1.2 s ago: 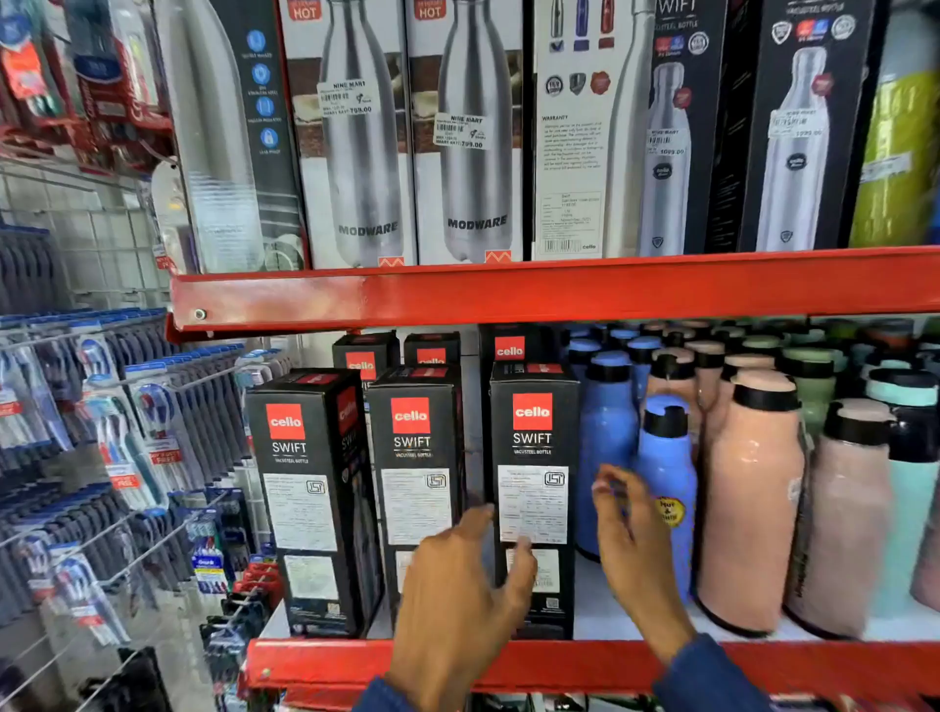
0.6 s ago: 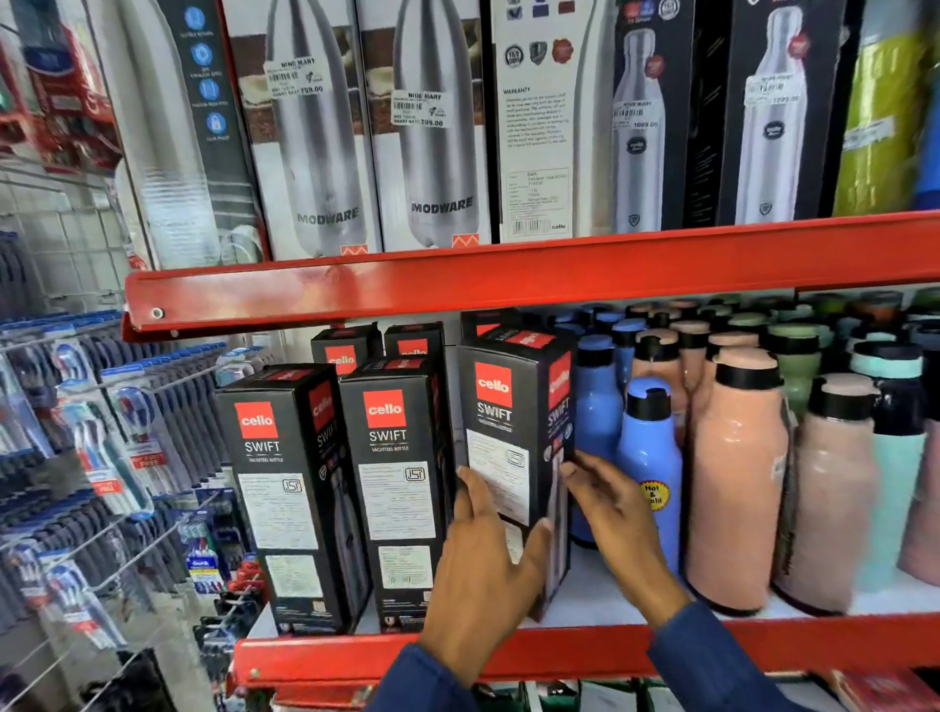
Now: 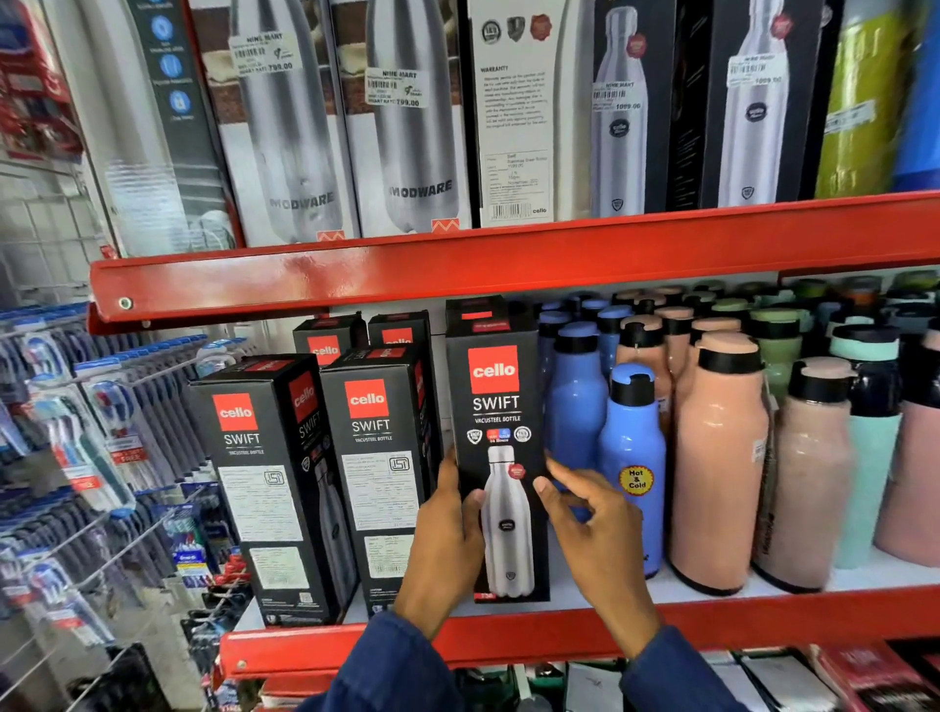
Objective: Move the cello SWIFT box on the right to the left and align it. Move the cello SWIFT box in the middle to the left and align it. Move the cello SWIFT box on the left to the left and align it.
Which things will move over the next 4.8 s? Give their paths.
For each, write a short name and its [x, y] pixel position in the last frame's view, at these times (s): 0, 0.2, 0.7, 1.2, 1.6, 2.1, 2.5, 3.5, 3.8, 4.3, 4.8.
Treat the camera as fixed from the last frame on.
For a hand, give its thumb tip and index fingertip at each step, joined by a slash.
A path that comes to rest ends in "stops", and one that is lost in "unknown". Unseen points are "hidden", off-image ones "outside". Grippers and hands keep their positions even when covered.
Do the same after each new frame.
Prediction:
black cello SWIFT box: [382, 477] [382, 477] [382, 477] [382, 477] [371, 480] [353, 477] [377, 467] [381, 482] stops
black cello SWIFT box: [273, 492] [273, 492] [273, 492] [273, 492] [273, 492] [273, 492] [273, 492] [273, 492] [274, 488] [257, 480] [283, 488]
left hand: [476, 489]/[465, 438] [474, 506]/[463, 462] [466, 529]/[448, 477] [387, 549]/[332, 502] [388, 564]/[350, 487] [371, 558]/[325, 478] [349, 525]/[339, 464] [305, 554]/[224, 502] [313, 538]/[227, 490] [240, 527]/[220, 463] [258, 537]/[258, 482]
right hand: [541, 486]/[543, 458] [538, 503]/[538, 473] [560, 516]/[565, 483] [418, 549]/[430, 496] [431, 534]/[417, 480] [421, 530]/[433, 483] [406, 533]/[422, 487] [330, 548]/[313, 496] [308, 530]/[292, 488] [273, 531]/[297, 477] [308, 548]/[316, 498]

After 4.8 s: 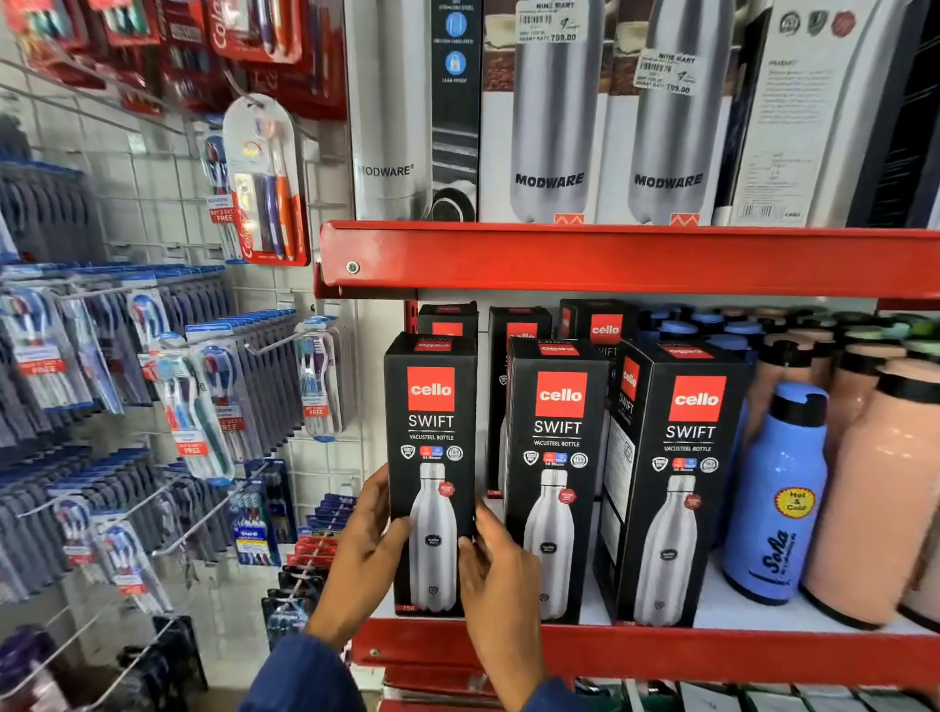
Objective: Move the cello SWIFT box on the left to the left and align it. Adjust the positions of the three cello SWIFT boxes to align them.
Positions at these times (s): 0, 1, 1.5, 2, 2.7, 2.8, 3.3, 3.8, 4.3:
left hand: [403, 523]/[405, 466] [412, 599]/[386, 558] [509, 598]/[499, 553] [529, 598]/[495, 551] [517, 596]/[497, 567] [514, 595]/[497, 571] [432, 590]/[423, 569] [408, 582]/[385, 552] [402, 585]/[380, 554]
right hand: [462, 539]/[469, 488] [469, 620]/[476, 565] [581, 601]/[581, 565] [581, 597]/[594, 562] [583, 600]/[585, 569] [582, 600]/[586, 568] [512, 612]/[506, 566] [462, 612]/[475, 558] [464, 611]/[471, 560]

